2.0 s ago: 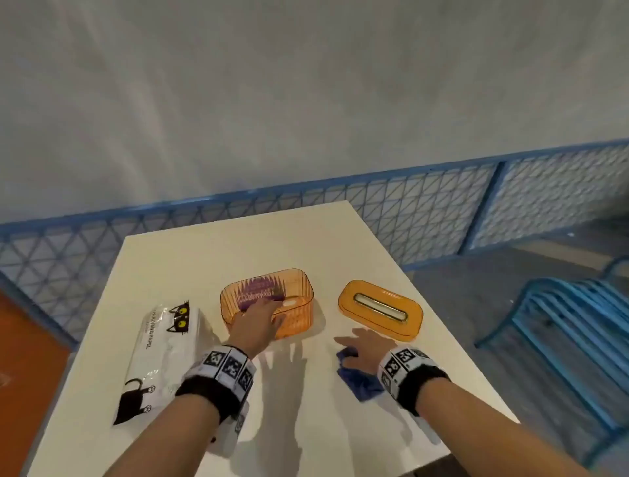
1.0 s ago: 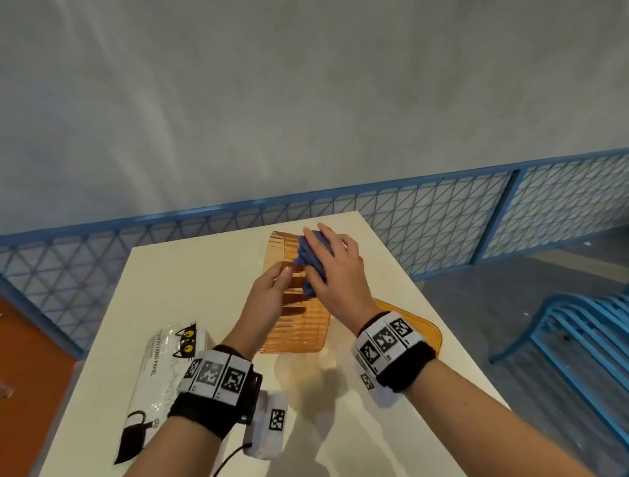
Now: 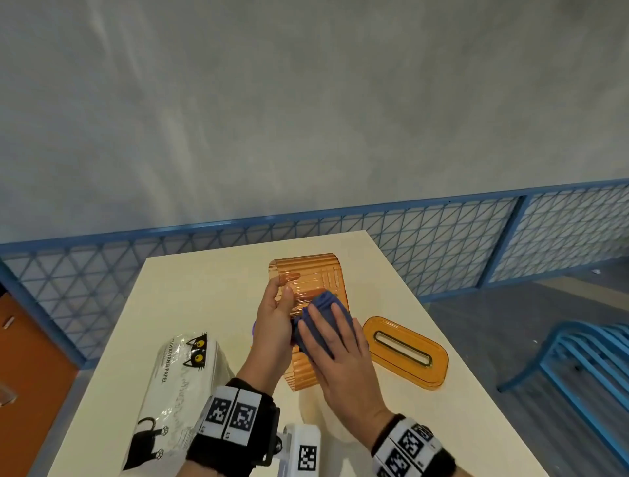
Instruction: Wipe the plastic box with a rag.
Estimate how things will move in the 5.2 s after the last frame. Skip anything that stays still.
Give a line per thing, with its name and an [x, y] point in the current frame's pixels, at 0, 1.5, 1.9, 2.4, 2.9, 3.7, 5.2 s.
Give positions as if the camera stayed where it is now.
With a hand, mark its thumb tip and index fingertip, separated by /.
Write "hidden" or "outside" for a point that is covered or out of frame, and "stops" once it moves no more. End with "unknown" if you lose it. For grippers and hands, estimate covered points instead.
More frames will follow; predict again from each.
orange ribbed plastic box: [309, 315] [289, 331] [290, 341] [287, 329] [284, 320] [285, 303] [287, 321]
blue rag: [320, 317] [285, 285] [274, 342] [263, 309] [276, 305] [274, 292] [258, 285]
left hand: [287, 284]/[294, 274] [271, 291]/[300, 285] [264, 310]/[287, 316] [269, 316]/[282, 293] [283, 322]/[288, 290] [249, 258]/[279, 269] [256, 291]/[289, 293]
right hand: [311, 361]/[300, 317] [289, 287]/[272, 260] [289, 368]/[263, 342] [278, 329]/[251, 292] [282, 344]/[262, 295] [284, 329]/[247, 298] [264, 285]/[247, 255]

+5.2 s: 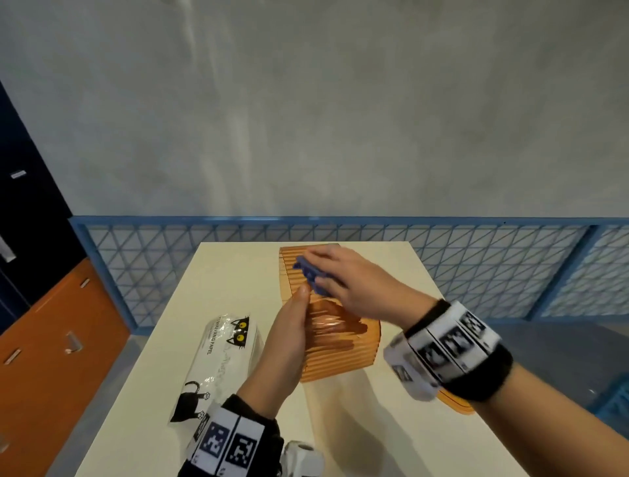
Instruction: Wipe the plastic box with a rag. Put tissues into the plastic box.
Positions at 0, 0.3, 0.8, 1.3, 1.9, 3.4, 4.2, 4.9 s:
orange ribbed plastic box: [329, 315] [338, 323] [341, 331] [332, 356] [333, 355] [332, 352] [334, 356] [330, 361]
blue rag: [313, 274] [339, 276] [382, 383] [398, 399] [374, 412] stops
cat-print plastic tissue pack: [218, 368] [218, 368] [218, 368] [218, 368] [218, 368] [200, 391] [210, 388] [210, 388]
left hand: [305, 282]/[335, 289] [326, 296]/[347, 293] [324, 354]/[329, 358] [316, 377]/[317, 376] [312, 360]/[308, 333] [142, 410]/[170, 394] [255, 361]/[240, 354] [234, 349]/[228, 351]
right hand: [314, 277]/[300, 247] [346, 286]/[332, 252] [393, 387]/[379, 369] [384, 413]/[392, 379] [372, 375]/[369, 372] [267, 378]/[266, 389] [364, 333]/[371, 327] [380, 353]/[378, 354]

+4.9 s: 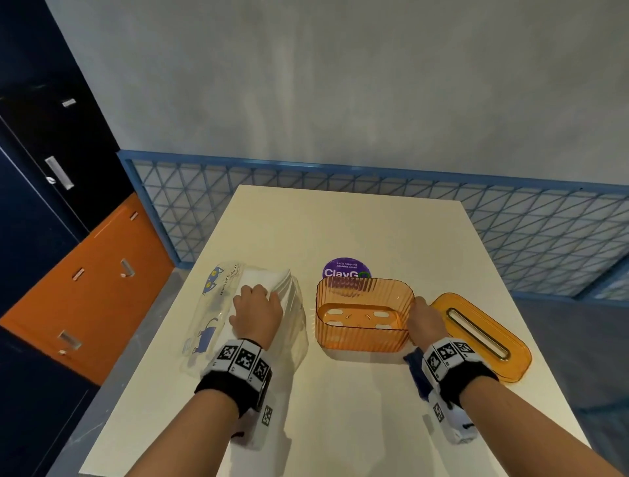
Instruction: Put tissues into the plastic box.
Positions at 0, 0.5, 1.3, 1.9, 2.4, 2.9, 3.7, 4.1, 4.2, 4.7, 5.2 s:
bunch of white tissues: [263, 290] [257, 291] [322, 269] [254, 288] [261, 284] [365, 298] [363, 314] [356, 316] stops
left hand: [270, 290]/[264, 291] [252, 299]/[255, 288] [272, 269]/[255, 252] [224, 298]/[218, 278] [236, 289]/[230, 287] [337, 286]/[327, 287] [340, 310]/[338, 309] [339, 277]/[342, 271] [309, 270]/[308, 260] [284, 299]/[267, 293] [275, 301]/[267, 293]
right hand: [418, 313]/[415, 313] [418, 314]/[415, 317] [337, 256]/[328, 250] [289, 284]/[287, 264] [296, 283]/[299, 268] [390, 303]/[394, 304] [382, 321]/[382, 320] [397, 286]/[389, 278] [409, 283]/[407, 270] [412, 304]/[410, 286] [413, 306]/[411, 286]

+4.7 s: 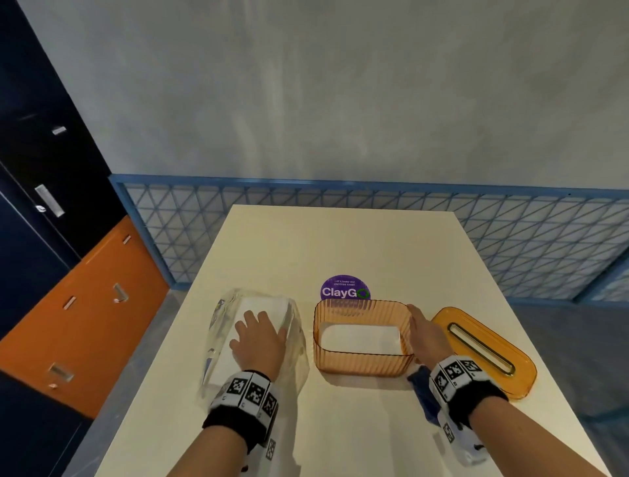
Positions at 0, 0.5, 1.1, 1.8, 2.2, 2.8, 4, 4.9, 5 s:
bunch of white tissues: hidden [259, 315] [254, 306] [280, 302] [250, 312] [227, 329] [302, 299] [369, 329] [368, 330]
left hand: [283, 324]/[264, 318] [274, 327]/[265, 318] [248, 310]/[250, 304] [281, 320]/[261, 284] [229, 301]/[228, 280] [202, 317]/[207, 294] [278, 292]/[271, 298] [347, 323]/[351, 314] [348, 329]/[347, 325]
right hand: [413, 322]/[409, 304] [413, 324]/[410, 304] [408, 319]/[408, 305] [299, 285]/[290, 267] [293, 288]/[283, 271] [272, 312]/[275, 288] [344, 289]/[344, 286] [388, 319]/[381, 305] [383, 326]/[378, 317]

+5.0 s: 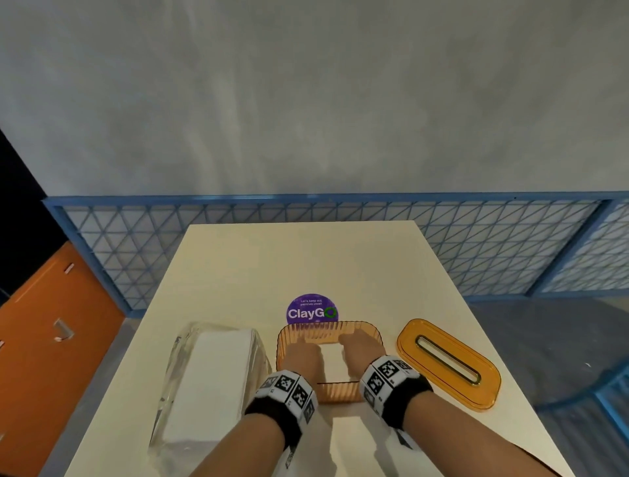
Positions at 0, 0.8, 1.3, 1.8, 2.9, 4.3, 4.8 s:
bunch of white tissues: [333, 362] [316, 386] [316, 386] [316, 386] [316, 386] hidden hidden
bunch of white tissues: hidden hidden [212, 354] [205, 346] [197, 361] [333, 356] [333, 362]
left hand: [315, 356]/[315, 350] [255, 361]/[225, 354] [228, 363]/[224, 357] [203, 363]/[207, 351] [166, 376]/[170, 343] [298, 330]/[298, 337] [306, 356]/[299, 346]
right hand: [352, 348]/[346, 339] [378, 333]/[377, 327] [380, 336]/[377, 329] [381, 340]/[378, 333] [222, 334]/[214, 322] [360, 339]/[361, 338] [341, 354]/[336, 344]

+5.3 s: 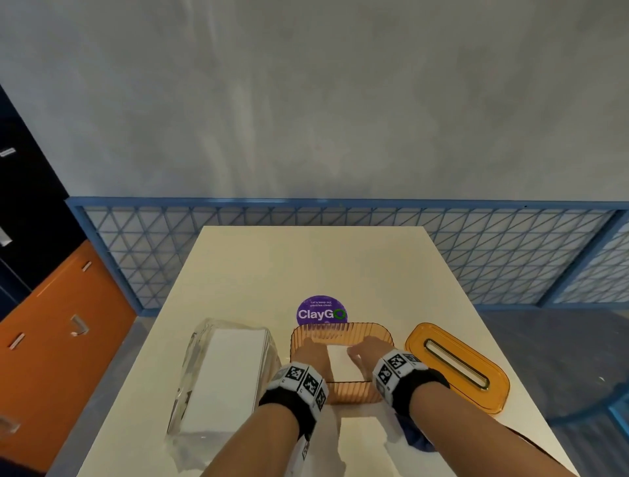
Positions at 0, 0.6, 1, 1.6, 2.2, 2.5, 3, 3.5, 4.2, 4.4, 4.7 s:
orange ribbed plastic box: [341, 363] [342, 364] [341, 366] [341, 369] [301, 423] stops
bunch of white tissues: hidden hidden [227, 348] [228, 349] [234, 320] [244, 327] [226, 373] [242, 346] [346, 360] [343, 362] [338, 362]
left hand: [326, 360]/[322, 351] [265, 365]/[234, 357] [239, 364]/[237, 361] [239, 372]/[237, 362] [222, 340]/[234, 307] [218, 368]/[193, 324] [185, 383]/[187, 362] [197, 359]/[196, 354] [321, 373]/[314, 348] [318, 355]/[314, 340] [329, 372]/[312, 359]
right hand: [360, 357]/[357, 350] [383, 330]/[379, 321] [384, 331]/[381, 324] [385, 332]/[381, 324] [302, 287]/[294, 316] [247, 320]/[241, 309] [247, 366]/[242, 344] [276, 338]/[274, 323] [370, 346]/[371, 340] [362, 338]/[355, 324] [363, 375]/[351, 354]

